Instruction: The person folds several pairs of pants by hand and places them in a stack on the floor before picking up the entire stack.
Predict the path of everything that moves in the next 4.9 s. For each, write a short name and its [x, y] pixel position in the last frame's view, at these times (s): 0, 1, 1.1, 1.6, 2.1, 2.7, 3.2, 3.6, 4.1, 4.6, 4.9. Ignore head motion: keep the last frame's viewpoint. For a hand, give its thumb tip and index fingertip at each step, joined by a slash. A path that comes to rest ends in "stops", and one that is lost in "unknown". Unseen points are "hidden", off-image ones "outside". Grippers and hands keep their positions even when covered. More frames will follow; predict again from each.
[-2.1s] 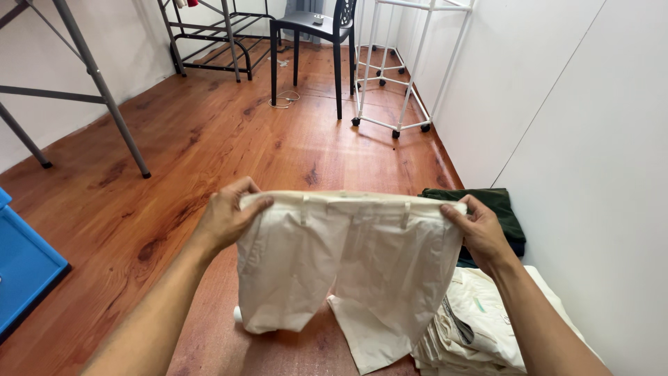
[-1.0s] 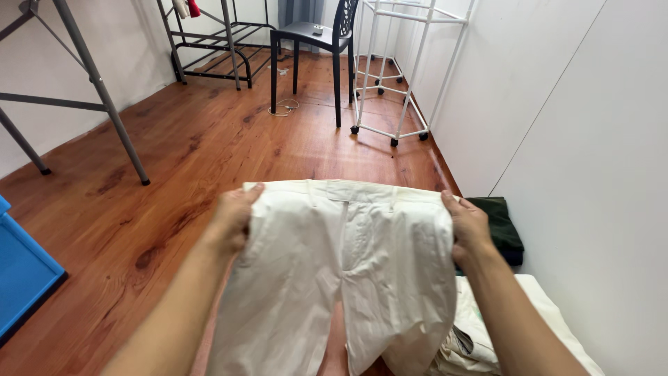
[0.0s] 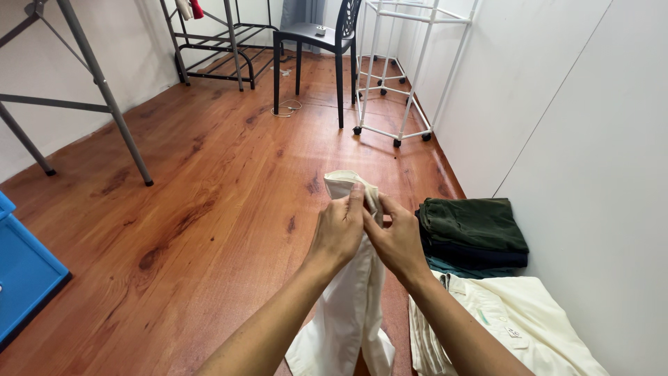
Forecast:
white shorts: [350, 282] [345, 255] [341, 255] [342, 261] [358, 249] [351, 242] [364, 251] [379, 192] [333, 310] stops
left hand: [358, 186]/[372, 216] [349, 185]/[351, 173] [355, 185]/[356, 173] [347, 236]/[346, 216] [305, 265]/[295, 258] [281, 209]/[283, 199] [297, 219]/[297, 217] [304, 165]/[306, 157] [282, 325]/[273, 314] [280, 330]/[264, 319] [291, 321]/[271, 326]
right hand: [364, 206]/[363, 197] [436, 161]/[423, 158] [415, 167]/[424, 149] [386, 202]/[380, 196] [407, 178]/[404, 171] [444, 182]/[437, 175] [456, 192]/[446, 186] [477, 172]/[466, 160] outside/[364, 368] [379, 360]/[372, 337] [372, 360]/[375, 333]

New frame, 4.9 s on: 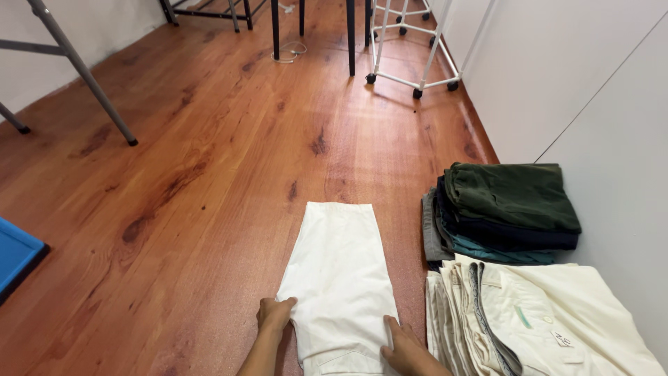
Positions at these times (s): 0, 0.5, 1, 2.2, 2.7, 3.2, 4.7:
white shorts: [338, 292] [346, 295] [347, 297] [361, 263] [359, 274] [366, 276] [484, 263]
left hand: [294, 303]/[273, 306] [308, 297]/[301, 288] [306, 310]/[323, 296] [326, 276]/[309, 270] [325, 298]/[313, 289] [338, 291]/[326, 293] [433, 241]/[423, 215]
right hand: [384, 350]/[388, 319] [384, 363]/[380, 328] [401, 353]/[381, 326] [396, 277]/[402, 280] [395, 312]/[400, 314] [383, 293]/[387, 317] [551, 261]/[565, 225]

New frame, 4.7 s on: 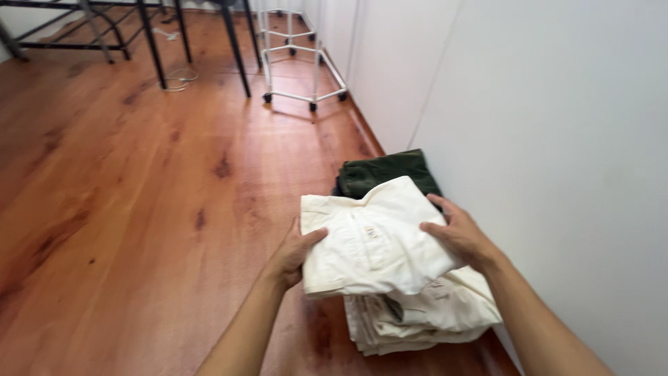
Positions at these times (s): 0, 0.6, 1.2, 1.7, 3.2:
white shorts: [374, 240] [416, 272] [415, 278] [416, 283] [359, 311]
stack of folded cream pants: [423, 313] [423, 313] [407, 320] [408, 322] [357, 340]
left hand: [328, 230]/[320, 210] [381, 275]/[351, 250] [335, 290]/[332, 307] [342, 297]/[351, 312] [295, 288]/[302, 287]
right hand: [419, 226]/[427, 195] [460, 279]/[465, 263] [463, 267]/[471, 278] [456, 269]/[473, 281] unknown

